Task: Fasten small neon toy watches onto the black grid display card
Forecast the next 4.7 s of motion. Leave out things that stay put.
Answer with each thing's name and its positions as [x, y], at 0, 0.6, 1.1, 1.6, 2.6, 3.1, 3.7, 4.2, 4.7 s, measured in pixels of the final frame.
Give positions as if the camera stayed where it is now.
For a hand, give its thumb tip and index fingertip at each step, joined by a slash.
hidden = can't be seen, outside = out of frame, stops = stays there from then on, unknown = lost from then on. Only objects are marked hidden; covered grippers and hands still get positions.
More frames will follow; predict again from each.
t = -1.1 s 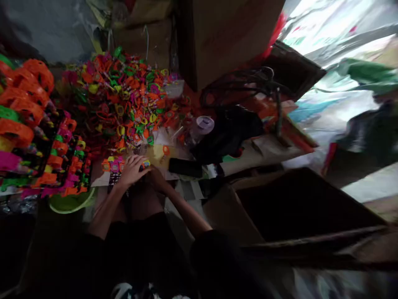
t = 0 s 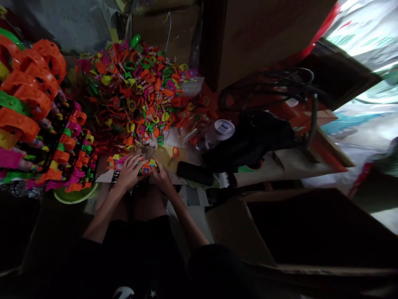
black grid display card: [124, 173] [129, 179] [129, 179] [129, 179] [151, 170] [152, 170] [152, 170] [143, 173] [139, 174]
green toy watch: hidden hidden [162, 143] [172, 152] [144, 175] [145, 168] [138, 166] [129, 170] [123, 171]
right hand: [152, 167]/[151, 158] [160, 158]/[159, 154] [160, 146]/[162, 145] [161, 156]/[172, 144] [136, 182]/[139, 181] [137, 173]/[138, 173] [133, 171]/[133, 169] [156, 134]/[158, 140] [155, 139]/[158, 142]

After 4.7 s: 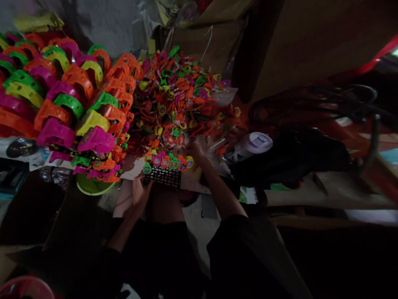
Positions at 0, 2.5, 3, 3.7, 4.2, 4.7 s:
green toy watch: [147, 169] [151, 175] stops
orange toy watch: hidden hidden hidden [182, 147] [166, 175] [162, 176]
left hand: [150, 182]/[144, 176] [144, 175]/[142, 169] unknown
right hand: [183, 142]/[184, 145] [154, 182]/[152, 179] unknown

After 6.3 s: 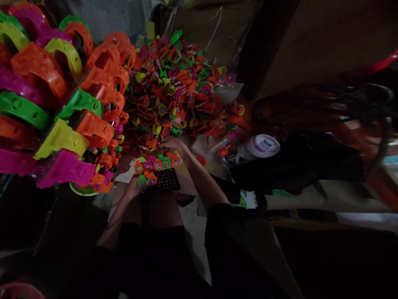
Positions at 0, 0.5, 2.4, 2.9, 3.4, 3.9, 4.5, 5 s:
green toy watch: hidden [174, 133] [158, 175] [154, 173] hidden hidden hidden hidden
pink toy watch: hidden hidden hidden hidden hidden [201, 134] [166, 182] [161, 179]
right hand: [161, 146]/[162, 148] [169, 142]/[169, 141] [156, 180]/[152, 176] [153, 180]/[149, 176] [193, 151]/[188, 154] [190, 143]/[190, 143] [160, 186]/[157, 184] [157, 183]/[156, 184]

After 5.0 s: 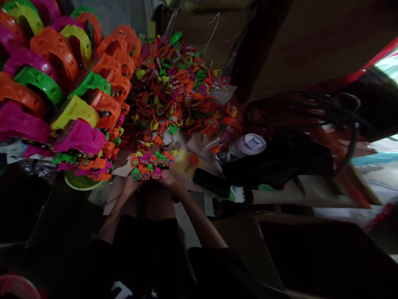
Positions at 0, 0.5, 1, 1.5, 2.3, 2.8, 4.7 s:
right hand: [153, 177]/[152, 178] [151, 178]/[149, 178] [178, 141]/[178, 143] [176, 144]/[181, 147] [159, 174]/[160, 176] [157, 175]/[154, 173] unknown

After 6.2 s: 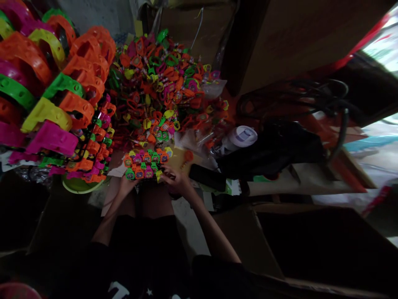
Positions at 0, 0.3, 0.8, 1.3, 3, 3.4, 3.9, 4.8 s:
yellow toy watch: [160, 175] [159, 174] [160, 169] [161, 172] [156, 170] stops
orange toy watch: hidden hidden hidden hidden [192, 135] [169, 168] [164, 166] [161, 166]
right hand: [161, 174]/[160, 167] [161, 173]/[160, 170] [158, 172]/[158, 164] [156, 176]/[156, 172] [185, 140]/[185, 143] [162, 172]/[161, 171] [161, 172]/[158, 169] [159, 172]/[155, 170]

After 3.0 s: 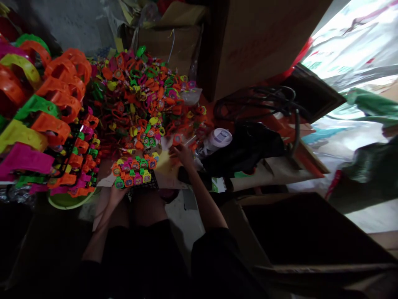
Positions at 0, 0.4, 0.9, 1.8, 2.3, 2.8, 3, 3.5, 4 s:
orange toy watch: [177, 141] [158, 174] [153, 172] stops
right hand: [171, 146]/[171, 149] [152, 179]/[152, 178] [151, 179]/[148, 176] [149, 179]/[145, 177] [158, 173]/[156, 173] [162, 136]/[160, 128] [163, 137]/[164, 135] [172, 165]/[172, 168] [165, 173]/[165, 172]

